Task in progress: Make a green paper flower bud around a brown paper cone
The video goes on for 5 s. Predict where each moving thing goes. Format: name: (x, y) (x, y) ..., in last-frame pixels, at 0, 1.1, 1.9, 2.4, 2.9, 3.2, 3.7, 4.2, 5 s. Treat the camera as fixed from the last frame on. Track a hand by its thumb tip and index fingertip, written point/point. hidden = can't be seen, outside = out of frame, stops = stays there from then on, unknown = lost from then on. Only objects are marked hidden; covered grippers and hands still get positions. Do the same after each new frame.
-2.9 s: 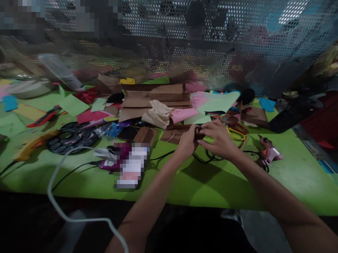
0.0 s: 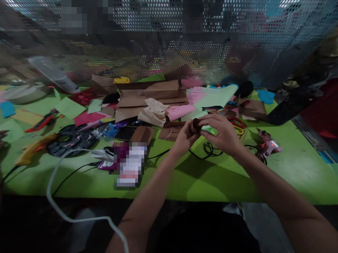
brown paper cone: (195, 126) (197, 129) (205, 125) (203, 124) (205, 125) (199, 128) (199, 127) (180, 118) (181, 120)
crumpled beige paper: (153, 114) (153, 114) (153, 114) (153, 114) (153, 114) (153, 114) (156, 108) (172, 77) (192, 121)
left hand: (204, 133)/(199, 127) (204, 135)/(201, 127) (203, 129)/(205, 130) (201, 129)/(203, 129) (204, 129)/(205, 132) (202, 128)/(202, 129) (202, 132)/(206, 127) (186, 120)/(186, 116) unknown
right hand: (202, 130)/(196, 128) (200, 131)/(200, 132) (206, 121)/(205, 127) (204, 127)/(204, 128) unknown

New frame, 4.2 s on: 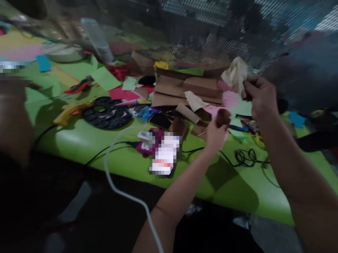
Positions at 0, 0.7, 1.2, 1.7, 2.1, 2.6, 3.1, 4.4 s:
brown paper cone: (222, 118) (225, 120) (227, 122) (221, 128) hidden hidden hidden hidden
crumpled beige paper: (236, 76) (240, 125) (247, 131) (256, 129) (248, 134) (243, 139) (239, 137) (243, 136)
right hand: (243, 82)/(244, 84) (244, 129)/(242, 124) (259, 128)/(256, 127) (265, 125)/(263, 121) (259, 130)/(255, 125) (256, 134)/(254, 131) (253, 132)/(247, 126) (250, 136)/(250, 132)

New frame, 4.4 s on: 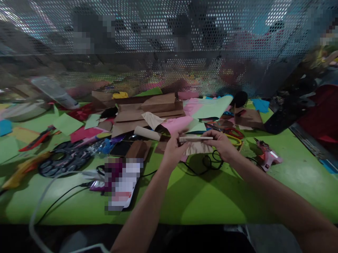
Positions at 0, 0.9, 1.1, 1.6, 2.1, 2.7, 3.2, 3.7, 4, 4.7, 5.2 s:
brown paper cone: hidden hidden hidden hidden (187, 146) (187, 142) (192, 146) (196, 147) (193, 145) stops
crumpled beige paper: (198, 144) (194, 142) (194, 141) (201, 139) (209, 136) (210, 143) (205, 148) (201, 144) (196, 142) hidden hidden
left hand: (190, 143)/(189, 133) (192, 142)/(191, 133) (192, 139)/(195, 138) (194, 144)/(193, 137) (183, 150)/(186, 145) (193, 144)/(188, 142) (196, 149)/(193, 147) (198, 151)/(196, 148) (196, 148)/(193, 147) (196, 149)/(194, 140) (194, 151)/(195, 143)
right hand: (202, 142)/(203, 138) (203, 141)/(202, 138) (205, 140)/(202, 140) (199, 142)/(200, 138) (205, 137)/(206, 135) (207, 145)/(204, 144) (199, 151)/(195, 152) (200, 144)/(203, 137) (199, 144)/(197, 144) (198, 147)/(194, 143) (197, 150)/(192, 146)

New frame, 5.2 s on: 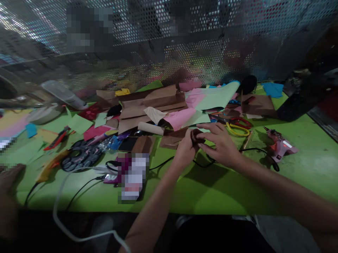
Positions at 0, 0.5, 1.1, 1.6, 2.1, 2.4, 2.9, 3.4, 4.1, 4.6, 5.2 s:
brown paper cone: (195, 136) (195, 134) (199, 138) (200, 138) (197, 136) (195, 136) (195, 134) (194, 134) (195, 136) (194, 134) (187, 131)
left hand: (198, 144)/(198, 135) (202, 139)/(198, 130) (201, 142)/(200, 137) (204, 144)/(201, 140) (201, 142)/(199, 137) (198, 142)/(197, 133) (200, 138)/(198, 131) (201, 138)/(198, 130) (204, 138)/(200, 131) (201, 138)/(199, 130) (196, 131)/(194, 128)
right hand: (200, 143)/(195, 139) (204, 138)/(198, 133) (205, 137)/(201, 138) (206, 138)/(203, 140) (202, 140)/(199, 140) (200, 144)/(195, 139) (201, 144)/(194, 136) (204, 141)/(197, 134) (202, 145)/(193, 137) (205, 139)/(197, 133) (232, 117)/(228, 110)

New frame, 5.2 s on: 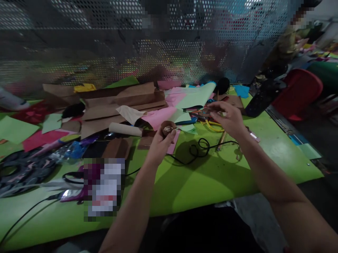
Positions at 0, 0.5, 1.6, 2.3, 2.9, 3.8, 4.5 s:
small green paper piece: (190, 129) (188, 128) (184, 135) (182, 135) (182, 132) stops
left hand: (177, 130)/(175, 127) (175, 131)/(170, 130) (184, 135)/(178, 133) (184, 135)/(177, 131) (183, 134)/(175, 130) (183, 133)/(173, 136) (182, 132)/(172, 135)
right hand: (210, 115)/(206, 109) (196, 129)/(194, 131) (189, 135)/(186, 136) (188, 135)/(187, 131) (186, 134)/(190, 128) (185, 133)/(188, 133) (185, 133)/(192, 134)

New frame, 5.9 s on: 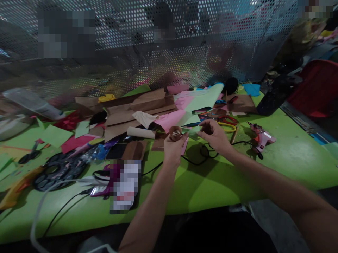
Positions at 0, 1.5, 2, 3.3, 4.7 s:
brown paper cone: (175, 134) (180, 136) (182, 136) (195, 141) (194, 140)
crumpled beige paper: (175, 134) (181, 136) (182, 136) hidden hidden
small green paper piece: (194, 131) (197, 134) (197, 133) (201, 129) (198, 134)
left hand: (190, 132)/(181, 136) (194, 135)/(186, 133) (197, 137)/(189, 135) (206, 145)/(200, 139) (199, 137)/(197, 137)
right hand: (197, 133)/(201, 127) (198, 135)/(193, 133) (195, 139)/(193, 133) (198, 135)/(203, 130) (196, 137)/(202, 138)

